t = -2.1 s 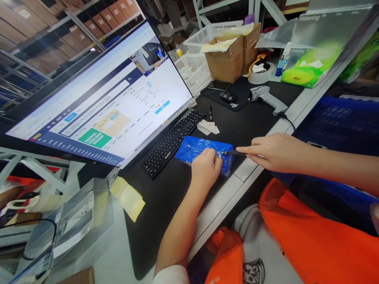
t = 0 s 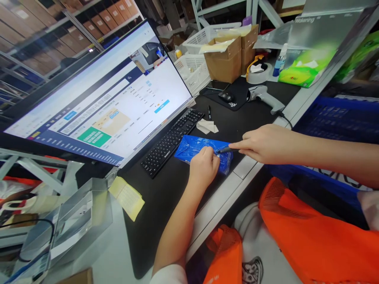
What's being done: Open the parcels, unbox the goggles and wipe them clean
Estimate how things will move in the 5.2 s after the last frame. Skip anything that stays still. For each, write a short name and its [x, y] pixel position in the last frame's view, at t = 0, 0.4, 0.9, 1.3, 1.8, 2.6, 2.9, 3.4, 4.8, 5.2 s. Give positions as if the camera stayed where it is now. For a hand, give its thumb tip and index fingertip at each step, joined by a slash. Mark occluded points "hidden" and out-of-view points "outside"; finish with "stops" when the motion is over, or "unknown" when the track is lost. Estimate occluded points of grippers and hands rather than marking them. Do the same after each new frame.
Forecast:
blue plastic-wrapped parcel: [204, 152] [204, 151] [203, 152] [205, 152] [204, 151] [205, 151] [205, 151] [205, 152] [190, 162] [190, 162]
black utility knife: [228, 149] [229, 146] [234, 138] [234, 147] [229, 145] [228, 143] [231, 140] [229, 141] [213, 163] [215, 162]
left hand: [211, 154]/[213, 161] [211, 154]/[213, 161] [210, 156]/[212, 162] [215, 153]/[213, 157] [213, 152]/[215, 161] [213, 153]/[214, 160] [214, 152]/[214, 160] [214, 155]/[214, 162] [196, 169]/[197, 171] [196, 169]/[197, 171]
right hand: [241, 150]/[230, 146] [241, 146]/[231, 143] [248, 138]/[237, 135] [246, 147]/[235, 145] [243, 145]/[231, 142] [241, 141]/[231, 139] [243, 140]/[232, 138] [242, 137]/[231, 136] [224, 159]/[215, 158] unknown

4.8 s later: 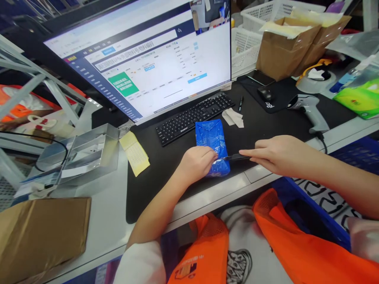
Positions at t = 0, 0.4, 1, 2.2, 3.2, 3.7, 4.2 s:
black utility knife: [237, 157] [240, 157] [243, 157] [238, 151] [232, 145] [268, 128] [254, 119]
left hand: [217, 156]/[216, 158] [217, 156]/[215, 158] [217, 156]/[215, 158] [216, 157]/[217, 158] [210, 156]/[213, 157] [202, 147]/[207, 145] [209, 136]/[206, 132]

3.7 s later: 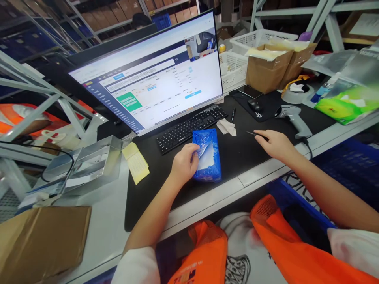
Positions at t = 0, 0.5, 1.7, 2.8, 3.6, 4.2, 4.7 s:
blue plastic-wrapped parcel: [207, 155] [206, 156] [203, 156] [199, 177] [203, 175] [193, 175] [194, 168]
black utility knife: [259, 136] [247, 128] [247, 128] [247, 128] [247, 128] [247, 128] hidden
left hand: [196, 154]/[201, 151] [203, 144]/[200, 140] [192, 165]/[203, 161] [191, 162]/[182, 169] [210, 171]/[194, 172] [183, 189]/[168, 196] [199, 172]/[191, 182]
right hand: [255, 137]/[252, 132] [212, 139]/[209, 128] [199, 183]/[198, 168] [212, 157]/[225, 157] [207, 167]/[224, 162] [213, 176]/[230, 164] [214, 147]/[222, 146]

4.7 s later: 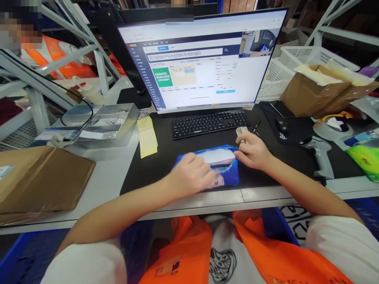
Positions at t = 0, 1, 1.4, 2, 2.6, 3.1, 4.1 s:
blue plastic-wrapped parcel: [208, 167] [209, 154] stops
black utility knife: hidden hidden [262, 140] [274, 161] [234, 178] [229, 180] [226, 171]
left hand: [214, 173]/[203, 180] [211, 144]/[206, 149] [215, 156]/[209, 159] [209, 160]/[206, 161] [208, 165]/[205, 168] [209, 166]/[205, 171] [211, 164]/[207, 168]
right hand: [235, 154]/[243, 156] [252, 141]/[250, 138] [263, 146]/[264, 142] [267, 152]/[267, 150] [233, 181]/[228, 177] [228, 186]/[221, 181] [226, 179]/[220, 177]

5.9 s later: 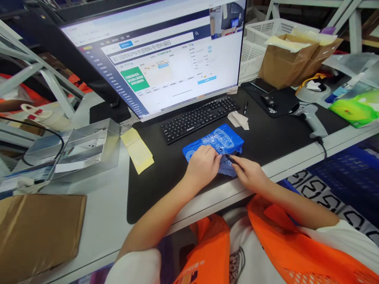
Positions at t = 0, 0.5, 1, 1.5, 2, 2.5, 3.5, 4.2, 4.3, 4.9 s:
black utility knife: [233, 160] [233, 160] [235, 162] [259, 147] [236, 153] [233, 152] [232, 151] [233, 150] [232, 149] [227, 146]
right hand: [234, 165]/[228, 157] [236, 167]/[230, 159] [238, 168]/[231, 158] [255, 156]/[258, 150] [245, 157]/[236, 145] [241, 156]/[236, 147] [239, 154]/[236, 147] [238, 152]/[243, 150] [237, 152]/[243, 151] [232, 150]/[231, 143]

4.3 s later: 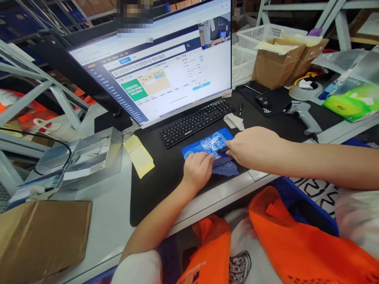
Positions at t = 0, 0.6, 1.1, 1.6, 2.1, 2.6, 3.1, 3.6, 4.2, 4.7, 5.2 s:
blue plastic-wrapped parcel: [210, 148] [208, 147] [211, 148] [217, 154] [218, 157] [221, 163] [227, 160] [225, 158] stops
black utility knife: [224, 149] [221, 147] [223, 145] [245, 123] [231, 154] [241, 128] [238, 154] [235, 150] [237, 148] [232, 145] [238, 142]
left hand: [213, 157]/[213, 158] [211, 158]/[213, 156] [211, 160]/[214, 157] [211, 162]/[213, 161] [209, 158]/[212, 155] [211, 165]/[215, 160] [213, 152]/[214, 154] stops
right hand: [229, 152]/[235, 151] [224, 150]/[225, 143] [228, 148]/[223, 141] [249, 124]/[245, 118] [239, 155]/[234, 149] [247, 130]/[246, 123] [244, 157]/[238, 150] [240, 152]/[237, 145] [240, 151]/[238, 143] [239, 147]/[237, 140] [240, 142]/[238, 136]

